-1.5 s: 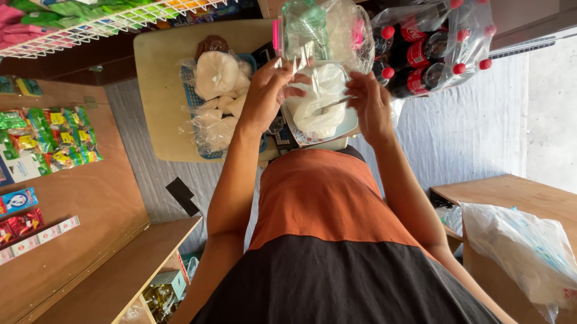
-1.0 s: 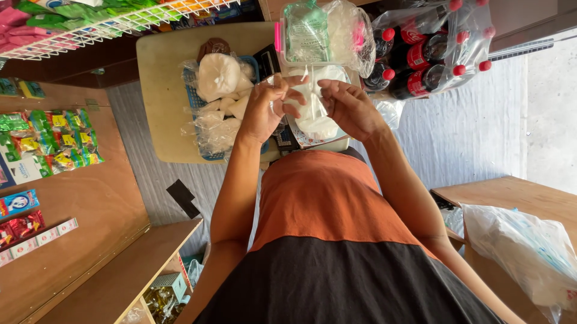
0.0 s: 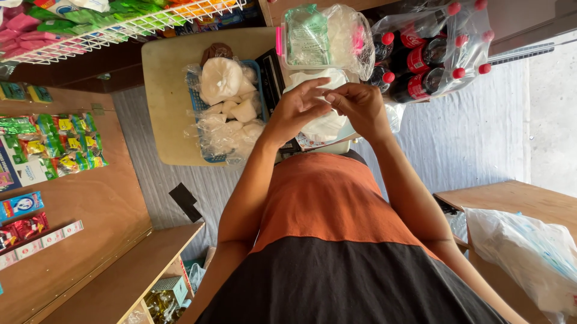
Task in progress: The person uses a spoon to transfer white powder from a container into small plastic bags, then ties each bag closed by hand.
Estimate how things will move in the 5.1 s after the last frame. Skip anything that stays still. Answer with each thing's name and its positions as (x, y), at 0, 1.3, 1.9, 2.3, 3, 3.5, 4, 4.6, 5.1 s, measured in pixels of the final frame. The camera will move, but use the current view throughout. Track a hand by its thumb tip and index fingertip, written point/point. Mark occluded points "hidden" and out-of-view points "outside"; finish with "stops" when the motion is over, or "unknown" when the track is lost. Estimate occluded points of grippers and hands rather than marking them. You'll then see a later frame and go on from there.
left hand: (325, 107)/(326, 79) (313, 93)/(309, 83) (322, 100)/(316, 99) (314, 95)/(306, 97) (315, 106)/(323, 86) (310, 102)/(319, 101) (306, 98)/(305, 85) (320, 102)/(314, 95) (325, 111)/(317, 90)
right hand: (331, 97)/(330, 99) (333, 99)/(340, 98) (327, 106)/(328, 103) (341, 96)/(341, 95) (322, 111)/(329, 98) (324, 107)/(336, 93) (329, 98)/(328, 94) (332, 93)/(327, 93) (327, 105)/(329, 105)

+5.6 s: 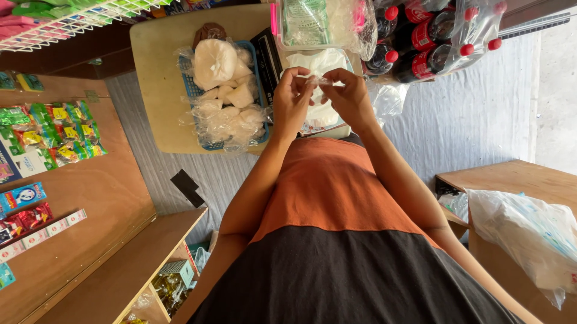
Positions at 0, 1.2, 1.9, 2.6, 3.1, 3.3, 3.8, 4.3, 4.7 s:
small clear plastic bag: (317, 82) (319, 78) (315, 78) (310, 75) (316, 76) (319, 74) (288, 64) (297, 73) (299, 72)
left hand: (312, 81)/(310, 73) (305, 90)/(308, 69) (307, 87)/(306, 66) (311, 79)/(299, 67) (313, 82)/(307, 75) (314, 80)/(316, 72) (292, 78)/(283, 55) (304, 100)/(290, 65) (303, 98)/(290, 61)
right hand: (322, 86)/(322, 82) (332, 78)/(331, 74) (327, 81)/(328, 74) (320, 76)/(325, 73) (325, 74)/(331, 69) (326, 74)/(332, 68) (363, 80)/(368, 75) (352, 78)/(349, 82) (351, 80)/(343, 85)

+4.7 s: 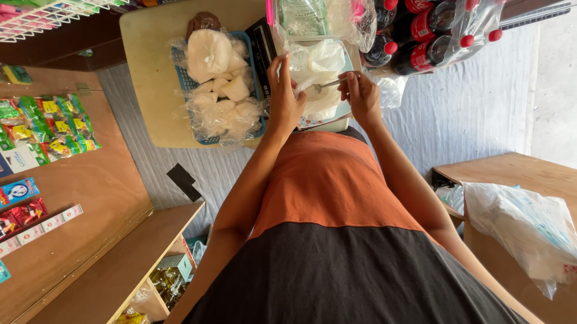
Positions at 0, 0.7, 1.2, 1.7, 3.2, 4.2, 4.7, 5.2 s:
metal spoon: (334, 84) (347, 81) (341, 67) (335, 66) (331, 86) (343, 83) (348, 73) (332, 69)
left hand: (301, 93)/(287, 54) (294, 70)/(285, 53) (301, 74)/(293, 53) (308, 81)/(300, 54) (301, 89)/(292, 49) (294, 71)/(294, 50) (300, 77)/(293, 56) (306, 83)/(299, 58)
right hand: (350, 74)/(342, 79) (384, 67)/(370, 75) (389, 57)/(371, 65) (374, 57)/(358, 63) (343, 92)/(338, 88) (369, 71)/(356, 78) (387, 63)/(370, 70) (357, 60)/(347, 66)

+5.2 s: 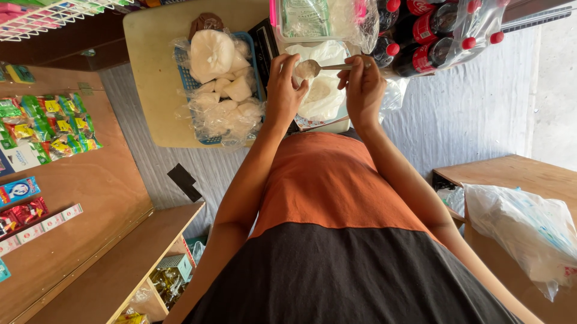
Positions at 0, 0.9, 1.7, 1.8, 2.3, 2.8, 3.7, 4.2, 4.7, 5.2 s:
metal spoon: (332, 67) (338, 87) (348, 80) (351, 79) (339, 65) (308, 78) (333, 85) (337, 83) (352, 74) (331, 69)
right hand: (357, 58)/(347, 64) (356, 83)/(349, 85) (379, 68)/(367, 75) (385, 66)/(371, 74) (373, 50)/(359, 60) (316, 84)/(313, 76) (346, 76)/(339, 82) (357, 70)/(345, 79) (388, 63)/(373, 71) (350, 63)/(342, 66)

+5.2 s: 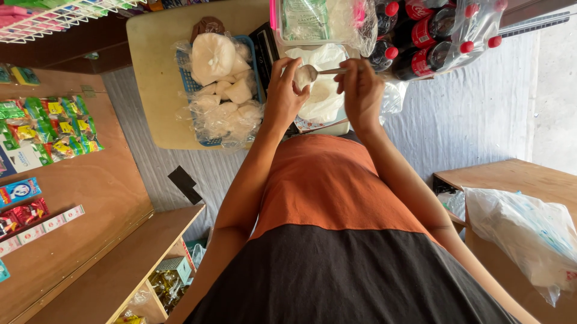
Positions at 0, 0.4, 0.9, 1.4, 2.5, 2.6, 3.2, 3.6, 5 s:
metal spoon: (330, 71) (317, 83) (334, 88) (355, 81) stops
small clear plastic bag: (302, 76) (300, 76) (283, 69) (295, 59) (308, 65) (310, 66) (301, 67) (298, 70) (293, 74)
left hand: (308, 88)/(300, 58) (306, 86)/(297, 57) (289, 75)/(278, 47) (293, 72)/(293, 34) (301, 75)/(294, 43) (307, 78)/(301, 46) (295, 79)/(302, 56) (292, 73)/(283, 63) (290, 74)/(285, 62)
right hand: (348, 65)/(341, 68) (333, 91)/(329, 87) (355, 77)/(350, 79) (335, 58)/(318, 54) (337, 63)/(327, 55) (334, 64)/(324, 52) (309, 66)/(309, 64) (310, 66)/(310, 65) (313, 62)/(306, 68)

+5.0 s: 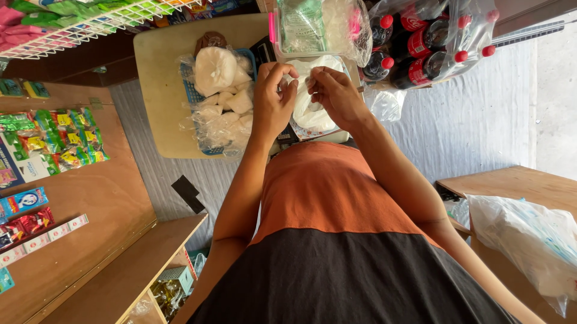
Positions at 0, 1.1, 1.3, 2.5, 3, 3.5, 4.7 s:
metal spoon: (357, 89) (357, 89) (357, 89) hidden (341, 97) (340, 91) (340, 79)
left hand: (296, 82)/(292, 71) (301, 89)/(294, 77) (296, 86)/(299, 77) (311, 94)/(301, 72) stops
right hand: (318, 71)/(311, 77) (311, 71)/(305, 84) (310, 72)/(305, 81) (325, 77)/(325, 75) (353, 90)/(351, 89) (352, 88)/(350, 90) (374, 65)/(364, 74)

